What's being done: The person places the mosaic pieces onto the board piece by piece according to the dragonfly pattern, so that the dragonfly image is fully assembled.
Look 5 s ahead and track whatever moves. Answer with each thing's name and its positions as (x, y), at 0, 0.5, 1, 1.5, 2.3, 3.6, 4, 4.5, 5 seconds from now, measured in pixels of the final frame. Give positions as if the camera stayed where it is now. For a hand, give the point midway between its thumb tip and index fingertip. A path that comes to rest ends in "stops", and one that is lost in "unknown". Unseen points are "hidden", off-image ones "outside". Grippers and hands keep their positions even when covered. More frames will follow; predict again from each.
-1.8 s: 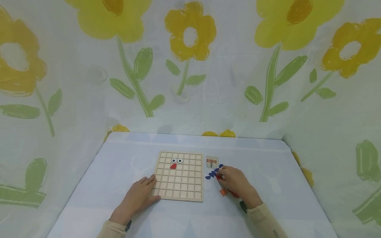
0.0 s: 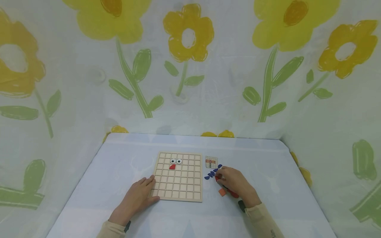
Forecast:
red quarter-circle tile: (218, 177) (218, 178) (218, 177) (217, 177) (218, 175) (180, 162) (180, 164) stops
right hand: (216, 181) (215, 182) (216, 180) (216, 180) (214, 178) (176, 164) (176, 167) stops

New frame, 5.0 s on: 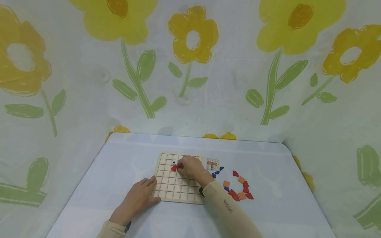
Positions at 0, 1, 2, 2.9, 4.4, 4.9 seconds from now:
red quarter-circle tile: (245, 184) (245, 184) hidden (248, 182) (231, 167) (217, 165)
right hand: (176, 170) (189, 167) (246, 183) (245, 186) (229, 170) (215, 167)

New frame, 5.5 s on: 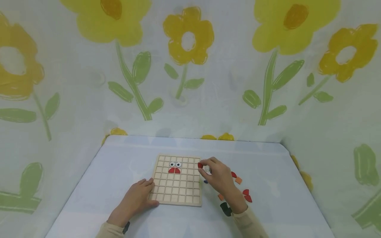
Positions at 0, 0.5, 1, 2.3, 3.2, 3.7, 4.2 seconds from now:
red quarter-circle tile: (201, 165) (184, 160) (171, 170) (171, 174) stops
right hand: (198, 168) (181, 162) (168, 172) (168, 178) (172, 175) (197, 171) (233, 176)

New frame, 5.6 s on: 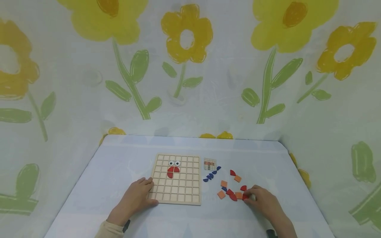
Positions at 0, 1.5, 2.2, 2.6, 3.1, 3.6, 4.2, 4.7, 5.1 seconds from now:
red quarter-circle tile: (245, 197) (234, 182) (207, 178) (199, 176) (192, 175) (192, 174) (184, 174) (177, 173) (176, 174)
right hand: (244, 201) (233, 186) (206, 182) (198, 179) (190, 177) (189, 177) (182, 176) (174, 177) (173, 177)

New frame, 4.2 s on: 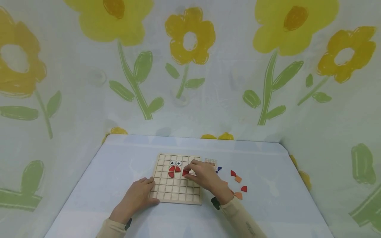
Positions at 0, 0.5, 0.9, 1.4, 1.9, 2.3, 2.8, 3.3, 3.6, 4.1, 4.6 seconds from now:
red quarter-circle tile: (185, 173) (178, 173) stops
right hand: (183, 176) (176, 176) (174, 177) (174, 177) (174, 177) (175, 175) (198, 165) (237, 169) (241, 178) (237, 180) (237, 182)

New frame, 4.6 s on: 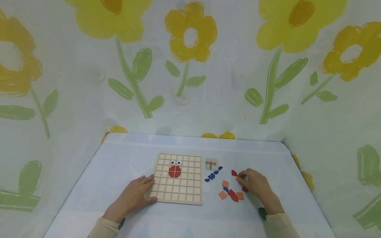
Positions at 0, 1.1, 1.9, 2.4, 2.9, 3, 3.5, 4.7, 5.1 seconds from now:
orange square tile: (239, 178) (239, 179) (234, 175) (217, 171) (204, 168) (199, 167) (186, 167) stops
right hand: (238, 182) (238, 183) (232, 177) (216, 173) (202, 169) (197, 169) (183, 169) (182, 171) (185, 168)

